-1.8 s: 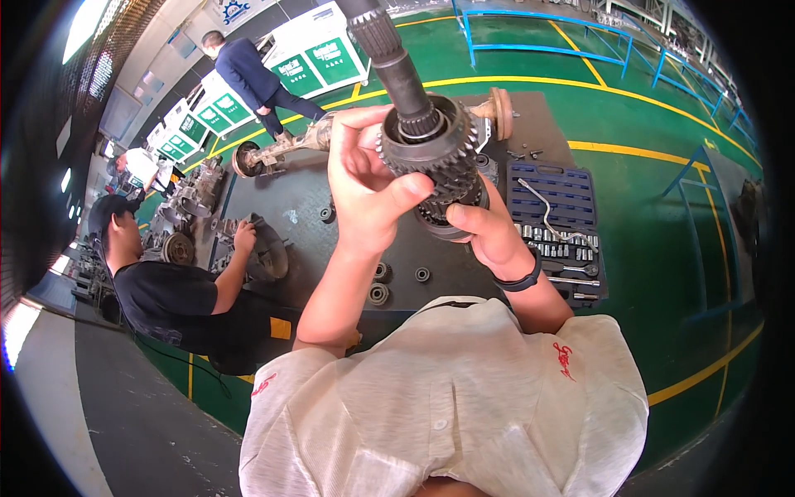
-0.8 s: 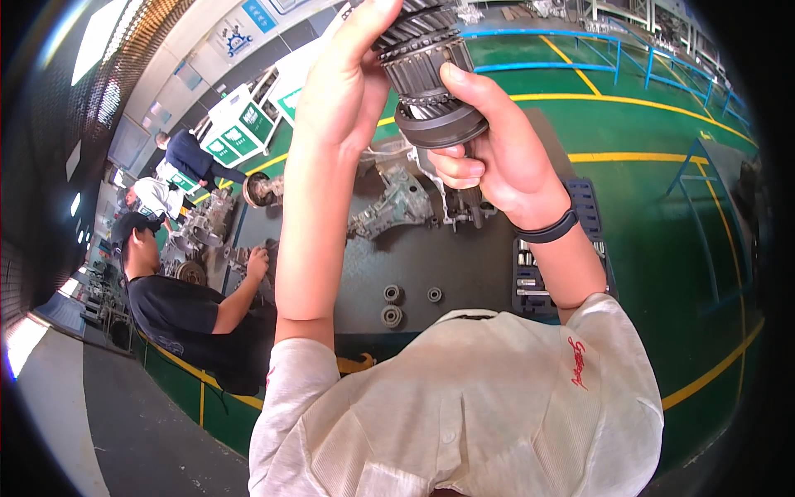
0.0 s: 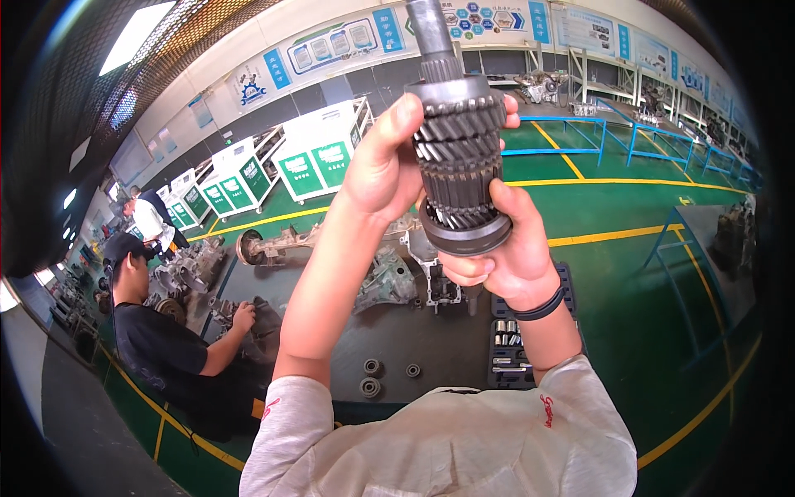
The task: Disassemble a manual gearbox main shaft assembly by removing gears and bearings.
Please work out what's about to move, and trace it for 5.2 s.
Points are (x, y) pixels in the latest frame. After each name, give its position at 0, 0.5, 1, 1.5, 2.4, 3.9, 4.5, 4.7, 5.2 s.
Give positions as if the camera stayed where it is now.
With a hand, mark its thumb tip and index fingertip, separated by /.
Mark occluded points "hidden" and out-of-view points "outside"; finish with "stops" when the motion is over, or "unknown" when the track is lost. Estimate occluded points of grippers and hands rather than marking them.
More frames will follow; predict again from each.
splined main shaft with gears: (457, 155) (454, 195) (479, 246) (481, 263) (495, 295) (507, 296) (490, 294) (488, 295) (472, 299)
helical gear with toothed ring: (455, 117) (446, 177) (458, 235) (484, 256) (499, 291) (512, 290) (487, 302) (486, 305) (473, 314)
synchronizer hub with sleeve: (370, 388) (370, 388) (370, 388) (370, 388) (369, 387) (373, 386) (348, 293) (344, 232) (396, 181)
left hand: (396, 87)/(488, 89) (392, 167)/(476, 106) (476, 259)/(479, 234) (398, 227)/(422, 210) (370, 385)/(358, 386) (372, 386)/(369, 388) (341, 301)/(345, 298) (339, 241)/(339, 229) (399, 201)/(372, 154)
right hand: (495, 174)/(434, 212) (480, 237)/(429, 211) (503, 284)/(473, 273) (474, 299)/(453, 270) (477, 327)/(467, 292) (491, 326)/(483, 292) (479, 340)/(473, 303) (482, 341)/(473, 307) (474, 347)/(462, 312)

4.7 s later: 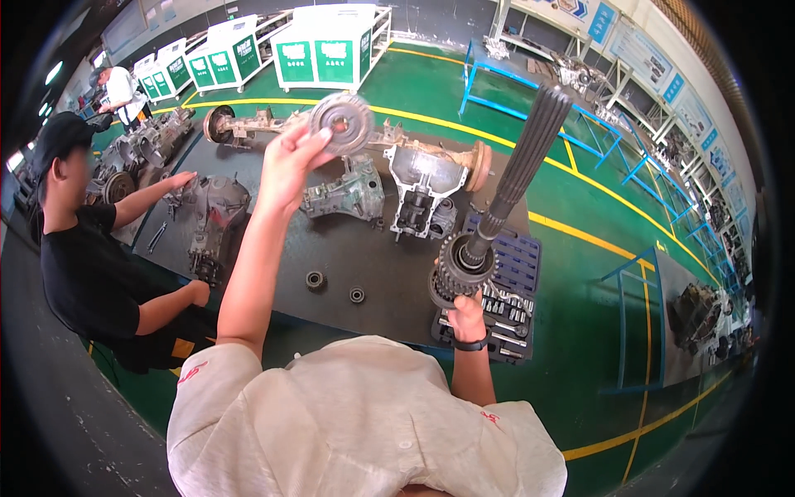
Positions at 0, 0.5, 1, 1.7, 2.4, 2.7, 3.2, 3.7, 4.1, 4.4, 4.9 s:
splined main shaft with gears: (475, 251) (459, 250) (463, 249) (476, 262) (489, 227) (492, 192) (543, 149) (558, 129) (550, 153) (554, 151) (560, 174)
helical gear with toothed ring: (470, 261) (455, 267) (460, 262) (475, 261) (489, 227) (494, 192) (546, 135) (561, 123) (550, 154) (544, 183) hidden
synchronizer hub with sleeve: (342, 124) (548, 69) (574, 89) (532, 206) (537, 190) (569, 172) (745, 252) hidden (722, 152) (652, 127) (578, 194)
left hand: (323, 136)/(328, 121) (466, 104)/(452, 24) (481, 101)/(525, 50) (485, 190)/(526, 185) (453, 169)/(527, 156) (544, 177)/(554, 118) (604, 62)/(609, 66) (622, 107)/(591, 20) (611, 120)/(617, 60) (617, 177)/(605, 68) (565, 283)/(619, 128)
right hand: (455, 301)/(451, 256) (448, 307)/(440, 260) (454, 303)/(446, 256) (472, 294)/(460, 241) (496, 254)/(454, 231) (493, 224)/(473, 202) (532, 178)/(514, 160) (545, 174)/(528, 165) (540, 202)/(518, 186) (554, 207)/(518, 177) (531, 268)/(517, 191)

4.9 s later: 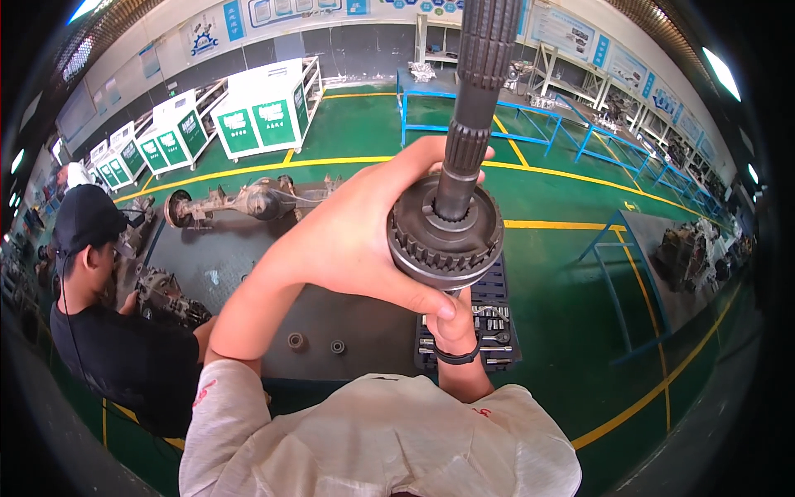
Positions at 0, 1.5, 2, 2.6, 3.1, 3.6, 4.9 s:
splined main shaft with gears: (452, 205) (382, 225) (364, 217) (358, 240) (365, 245) (344, 252) hidden
helical gear with toothed ring: hidden (386, 244) (373, 236) (363, 252) (369, 262) (352, 268) hidden
synchronizer hub with sleeve: (446, 230) (392, 170) (352, 44) outside (237, 50) (305, 58) hidden
left hand: (447, 310)/(473, 155) (408, 230)/(403, 79) (363, 74)/outside unknown
right hand: (435, 299)/(422, 230) (391, 290)/(375, 235) (376, 294)/(376, 251) (371, 303)/(369, 258) (375, 310)/(366, 260) (363, 312)/(358, 281) (396, 322)/(379, 277)

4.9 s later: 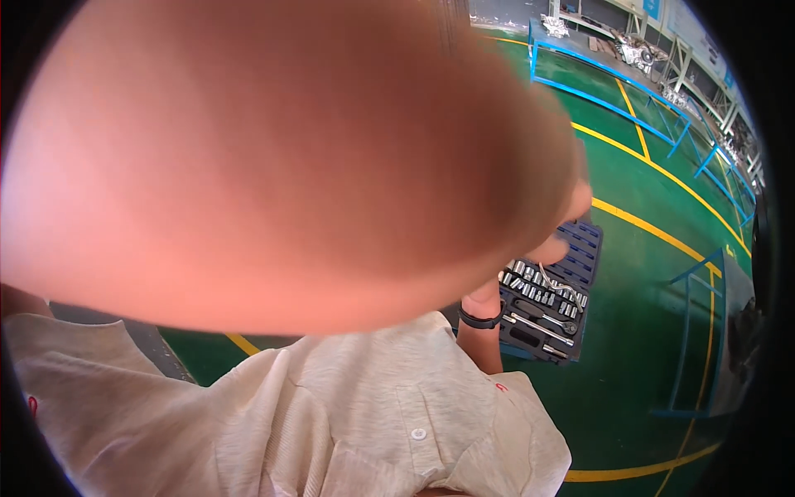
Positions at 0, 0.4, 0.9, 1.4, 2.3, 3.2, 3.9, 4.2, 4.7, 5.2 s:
splined main shaft with gears: hidden (437, 162) (442, 138) (459, 127) (471, 146) (460, 135) (453, 138) (453, 137) (464, 151) (456, 164)
synchronizer hub with sleeve: hidden (439, 162) (398, 137) (394, 136) (413, 159) (410, 143) (422, 150) (425, 149) (459, 169) (427, 168)
left hand: (411, 240)/(527, 247) (382, 154)/(346, 20) (410, 198)/(438, 86) (417, 211)/(379, 62) (439, 219)/(378, 71) (439, 209)/(410, 78) (443, 214)/(414, 79) (469, 206)/(385, 92) (390, 215)/(342, 88) (436, 216)/(480, 117)
right hand: (447, 256)/(449, 201) (439, 237)/(427, 195) (419, 232)/(416, 178) (420, 231)/(426, 181) (431, 233)/(441, 183) (424, 238)/(434, 181) (426, 232)/(436, 182) (423, 222)/(456, 172) (427, 229)/(452, 178) (421, 243)/(449, 186)

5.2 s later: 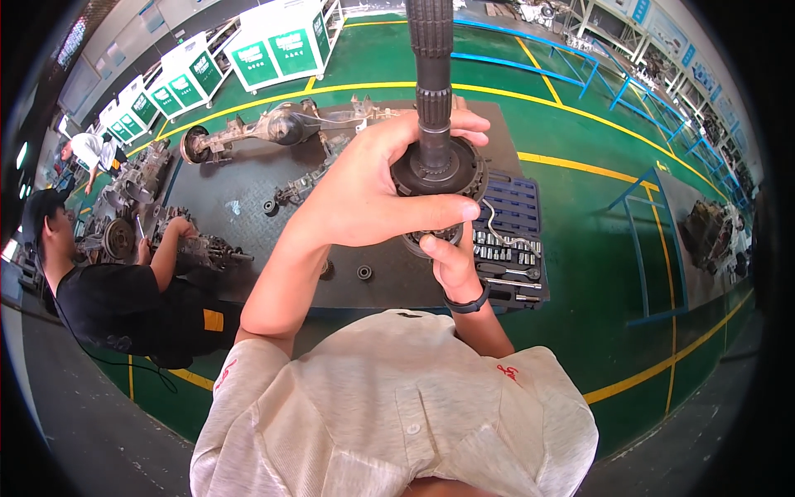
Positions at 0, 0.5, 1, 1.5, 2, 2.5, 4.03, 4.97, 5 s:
splined main shaft with gears: (435, 162) (427, 166) (394, 138) (419, 142) (428, 138) (355, 136) (449, 77) (499, 143) (498, 146)
helical gear with toothed ring: hidden hidden hidden (424, 183) (433, 158) (372, 141) hidden (483, 161) (482, 163)
synchronizer hub with sleeve: (437, 174) (437, 184) (427, 159) (441, 147) (441, 133) (329, 133) (454, 69) (503, 135) (503, 140)
left hand: (454, 214)/(476, 123) (457, 239)/(443, 93) (464, 203)/(417, 89) (376, 178)/(463, 67) (436, 152)/(426, 61) (270, 151)/(328, 76) (499, 82)/(463, 50) (313, 200)/(287, 188) (307, 222)/(284, 213)
right hand: (426, 240)/(426, 181) (425, 249)/(425, 182) (414, 234)/(430, 179) (422, 230)/(423, 192) (437, 212)/(481, 161) (440, 177)/(480, 111) (450, 140)/(435, 128) (486, 185)/(449, 156) (485, 185)/(449, 156)

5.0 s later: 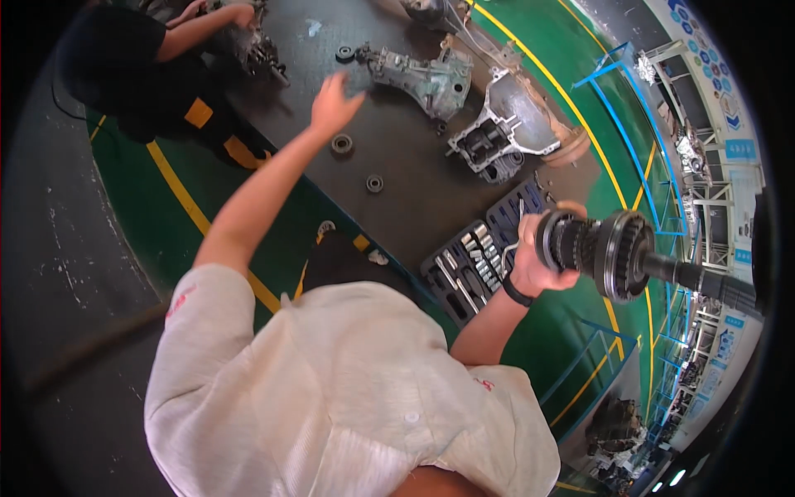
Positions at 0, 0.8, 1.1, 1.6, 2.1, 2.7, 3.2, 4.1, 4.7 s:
splined main shaft with gears: (615, 255) (594, 249) (597, 259) (563, 253) (501, 222) (527, 234) (550, 201) (545, 199) (518, 181)
helical gear with toothed ring: (588, 247) (571, 242) (572, 250) hidden hidden hidden hidden hidden hidden
synchronizer hub with sleeve: (624, 256) (602, 252) (602, 260) (546, 254) (485, 239) (509, 248) (496, 271) (506, 226) (511, 195)
helical gear with brass ring: (342, 144) (340, 146) (344, 123) outside hidden hidden (602, 323) (569, 271) (754, 214)
left hand: (368, 101)/(352, 74) (344, 159)/(334, 135) (349, 135)/(336, 114) outside unknown
right hand: (573, 272)/(566, 198) (551, 267)/(549, 205) (552, 269)/(555, 211) (508, 275)/(528, 230) (453, 285)/(487, 223) (474, 296)/(499, 228) (479, 290)/(501, 219) (492, 280)/(510, 205) (487, 251)/(505, 182)

